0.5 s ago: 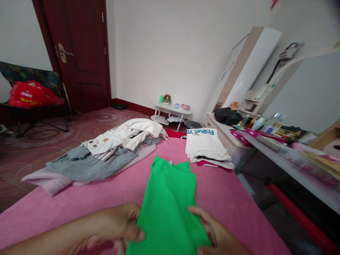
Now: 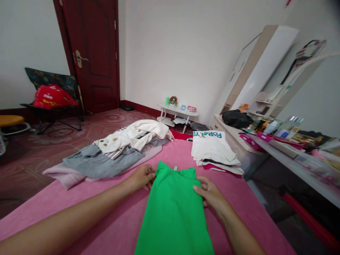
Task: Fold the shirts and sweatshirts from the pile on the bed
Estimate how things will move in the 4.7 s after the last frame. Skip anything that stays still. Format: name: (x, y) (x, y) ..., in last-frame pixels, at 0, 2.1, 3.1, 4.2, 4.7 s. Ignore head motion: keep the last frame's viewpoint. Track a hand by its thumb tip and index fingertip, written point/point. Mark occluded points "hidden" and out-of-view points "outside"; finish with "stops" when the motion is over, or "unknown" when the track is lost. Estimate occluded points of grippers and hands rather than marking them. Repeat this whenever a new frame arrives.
green buttoned shirt: (174, 211) (174, 210) (203, 123) (181, 181) (182, 169)
left hand: (161, 176)/(157, 175) (164, 174)/(160, 164) (180, 116)/(181, 112) (167, 187)/(164, 186) (194, 212)/(196, 207)
right hand: (194, 185)/(195, 179) (194, 180)/(196, 172) (221, 126)/(224, 122) (192, 184)/(195, 187) (181, 167)/(179, 163)

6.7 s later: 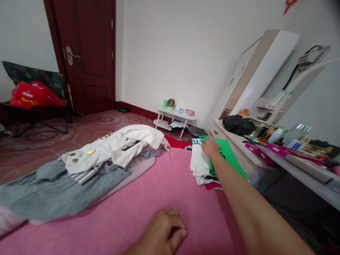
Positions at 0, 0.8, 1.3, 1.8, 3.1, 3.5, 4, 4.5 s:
white long-sleeved top with buttons: (118, 146) (118, 146) (118, 146) (122, 145) (183, 250) (180, 239) (178, 215) (184, 226)
left hand: (185, 234)/(186, 240) (184, 235)/(185, 243) (157, 201)/(161, 199) (107, 157)/(100, 149) (141, 212)/(164, 199) (142, 208)/(165, 202) (150, 180)/(148, 190) (137, 221)/(149, 200)
right hand: (202, 143)/(204, 139) (168, 191)/(169, 177) (172, 197)/(170, 187) (174, 197)/(170, 188) (249, 184)/(255, 178) (213, 205)/(214, 197) (195, 210)/(194, 208) (243, 188)/(250, 183)

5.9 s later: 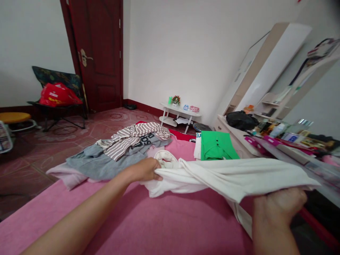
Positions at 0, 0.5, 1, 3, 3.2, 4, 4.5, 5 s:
white long-sleeved top with buttons: (212, 178) (195, 186) (179, 193) (168, 215) (169, 217) (172, 212) (176, 200) (176, 200)

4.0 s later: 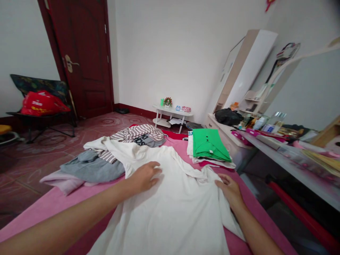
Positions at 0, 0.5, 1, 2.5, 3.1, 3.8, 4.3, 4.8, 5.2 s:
white long-sleeved top with buttons: (170, 205) (172, 194) (172, 194) (171, 186) (171, 186) (171, 187) (169, 185) stops
left hand: (157, 177)/(163, 171) (168, 175)/(169, 166) (169, 174)/(170, 165) (164, 149)/(171, 144) (169, 146)/(167, 150) (167, 148)/(166, 149) (162, 148)/(166, 148) (162, 146)/(163, 146) (164, 143)/(164, 142)
right hand: (217, 181)/(218, 175) (175, 189)/(171, 174) (171, 157)/(171, 151) (179, 151)/(177, 150) (179, 148)/(179, 150) (179, 149)/(179, 150) (181, 151)/(179, 150) (182, 149)/(180, 149) (182, 148)/(180, 148)

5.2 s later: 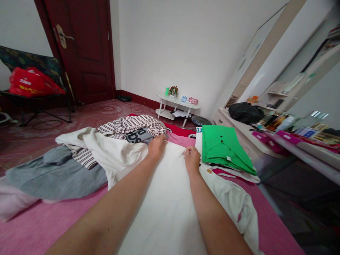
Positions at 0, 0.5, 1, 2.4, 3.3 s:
white long-sleeved top with buttons: (167, 198) (168, 200) (168, 205) (166, 245) (174, 228)
left hand: (166, 142)/(166, 140) (170, 145)/(172, 145) (174, 154)/(174, 147) outside (174, 240)/(178, 203)
right hand: (189, 150)/(186, 149) (187, 151)/(184, 151) (180, 156)/(178, 151) outside/(259, 241) (249, 198)/(248, 183)

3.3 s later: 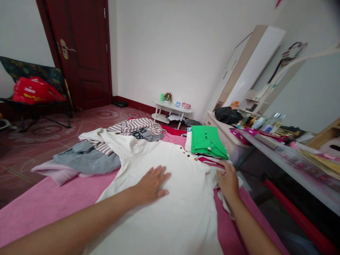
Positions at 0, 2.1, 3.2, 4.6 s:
white long-sleeved top with buttons: (170, 202) (154, 194) (154, 200) (171, 194)
left hand: (169, 193)/(171, 175) (112, 119)/(110, 119) unknown
right hand: (219, 171)/(219, 163) (175, 163)/(174, 161) (157, 161)/(161, 158) (189, 161)/(188, 161)

